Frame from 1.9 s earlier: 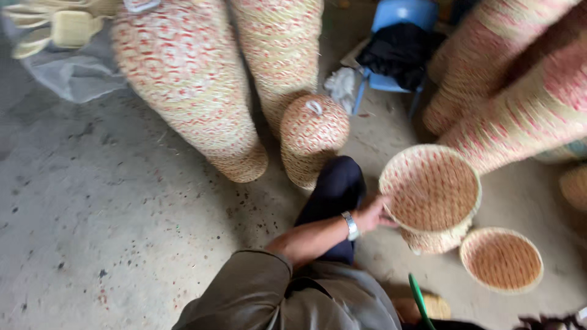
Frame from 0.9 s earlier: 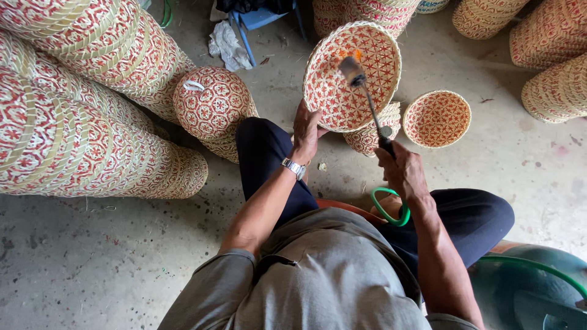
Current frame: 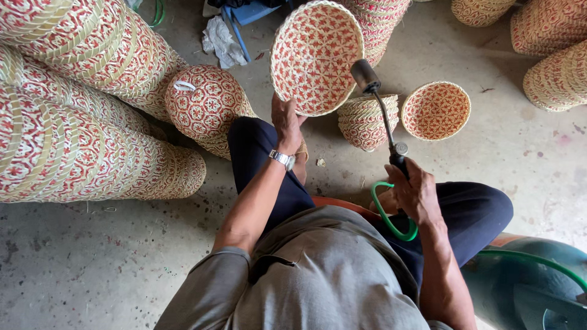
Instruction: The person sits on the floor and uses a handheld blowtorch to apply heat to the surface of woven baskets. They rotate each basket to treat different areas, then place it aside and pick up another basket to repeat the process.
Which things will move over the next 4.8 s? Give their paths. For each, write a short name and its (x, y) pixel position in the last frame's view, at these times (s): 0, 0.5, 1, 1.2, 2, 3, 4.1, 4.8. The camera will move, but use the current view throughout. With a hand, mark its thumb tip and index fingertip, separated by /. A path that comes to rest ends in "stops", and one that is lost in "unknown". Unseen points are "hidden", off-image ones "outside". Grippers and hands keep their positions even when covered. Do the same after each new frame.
red-patterned woven basket: (317, 59) (315, 56) (316, 66) (317, 72) (335, 103) (330, 85) (303, 65) (304, 70)
blowtorch with green hose: (388, 130) (405, 124) (407, 121) (402, 126) (427, 100) (424, 95) (415, 143) (416, 139)
left hand: (293, 100)/(284, 85) (279, 84)/(270, 71) (278, 81)/(277, 73) (281, 82)/(281, 75) (296, 91)/(296, 95) (306, 118)/(309, 111) (265, 80)/(265, 79) (273, 29)/(276, 17)
right hand: (386, 170)/(389, 177) (404, 164)/(405, 179) (408, 157)/(408, 174) (406, 155)/(407, 172) (408, 146)/(421, 151) (422, 139)/(420, 148) (434, 176)/(426, 190) (439, 177)/(428, 190)

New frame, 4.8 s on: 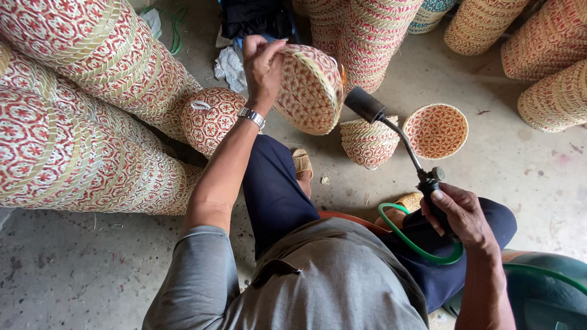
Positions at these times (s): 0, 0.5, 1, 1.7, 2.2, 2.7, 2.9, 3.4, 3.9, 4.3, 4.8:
red-patterned woven basket: (307, 89) (314, 98) (323, 100) (301, 102) (291, 95) (291, 83) (293, 79) (293, 77) (291, 76) (315, 91) (306, 89)
blowtorch with green hose: (412, 154) (412, 153) (403, 157) (406, 139) (411, 139) (403, 147) (409, 141) (394, 154) (391, 145) (386, 135) (384, 161)
left hand: (280, 52)/(283, 41) (299, 62)/(307, 50) (315, 95)/(308, 76) (271, 84)/(275, 83) (245, 78)/(250, 77) (237, 85)/(246, 80) (242, 88)/(253, 81) (247, 90)/(257, 81) (254, 80)/(261, 79) (283, 96)/(287, 90) (270, 98)/(275, 90)
right hand: (434, 189)/(424, 203) (431, 186)/(424, 201) (419, 185)/(416, 203) (429, 165)/(424, 183) (433, 171)/(428, 188) (432, 177)/(422, 185) (431, 173)/(420, 181) (412, 182)/(410, 198) (415, 170)/(413, 189) (408, 162)/(409, 183) (413, 186)/(415, 203)

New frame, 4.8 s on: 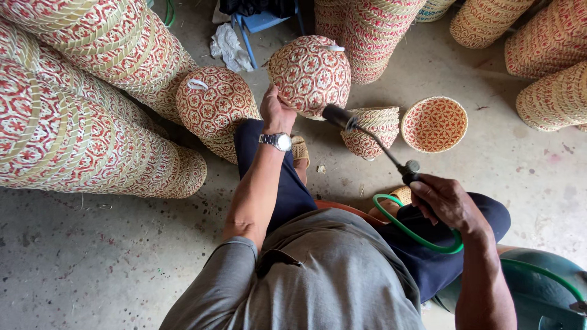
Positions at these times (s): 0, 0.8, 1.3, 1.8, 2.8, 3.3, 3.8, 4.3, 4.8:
red-patterned woven basket: (310, 76) (296, 66) (317, 78) (227, 63) (208, 98) (205, 106) (202, 106) (212, 92) (212, 92)
blowtorch with green hose: (389, 155) (414, 134) (405, 111) (449, 109) (455, 111) (283, 99) (302, 84) (430, 91) (466, 101)
small stack of nested woven baskets: (371, 132) (371, 132) (371, 132) (371, 132) (371, 132) (371, 132) (371, 132) (371, 132) (359, 130)
left hand: (272, 84)/(278, 76) (251, 69)/(257, 65) (288, 72)/(294, 68) (185, 90)/(178, 80) (217, 95)/(176, 77) (222, 104)/(170, 98) (222, 110)/(170, 105) (343, 157)/(343, 132) (362, 136)/(359, 109)
right hand: (417, 181)/(418, 199) (433, 162)/(428, 179) (426, 143)/(422, 160) (459, 151)/(450, 162) (462, 155)/(457, 166) (308, 120)/(310, 121) (324, 111)/(328, 120) (436, 130)/(432, 127) (459, 137)/(454, 133)

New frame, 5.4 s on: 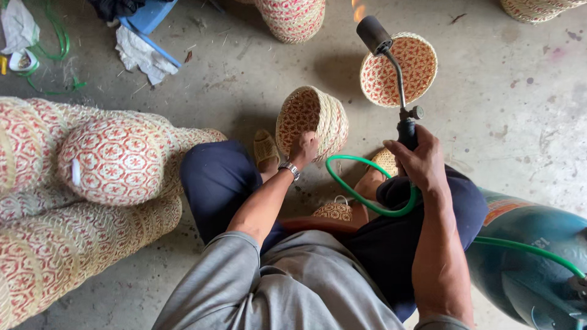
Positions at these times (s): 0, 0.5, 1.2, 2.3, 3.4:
blowtorch with green hose: (402, 93) (352, 102) (366, 107) (326, 168) (322, 176)
red-patterned woven basket: (299, 122) (283, 152) (268, 150) (183, 111) (184, 74)
small stack of nested woven baskets: (321, 124) (290, 174) (301, 177) (276, 179) (276, 179)
left hand: (318, 139)/(310, 144) (313, 151)/(320, 150) (281, 159)/(279, 171) (96, 117)/(121, 114) (139, 117)/(150, 96)
right hand: (387, 144)/(399, 141) (321, 153)/(355, 144) (341, 149)/(362, 149) (349, 216)/(360, 219) (341, 220)/(352, 226)

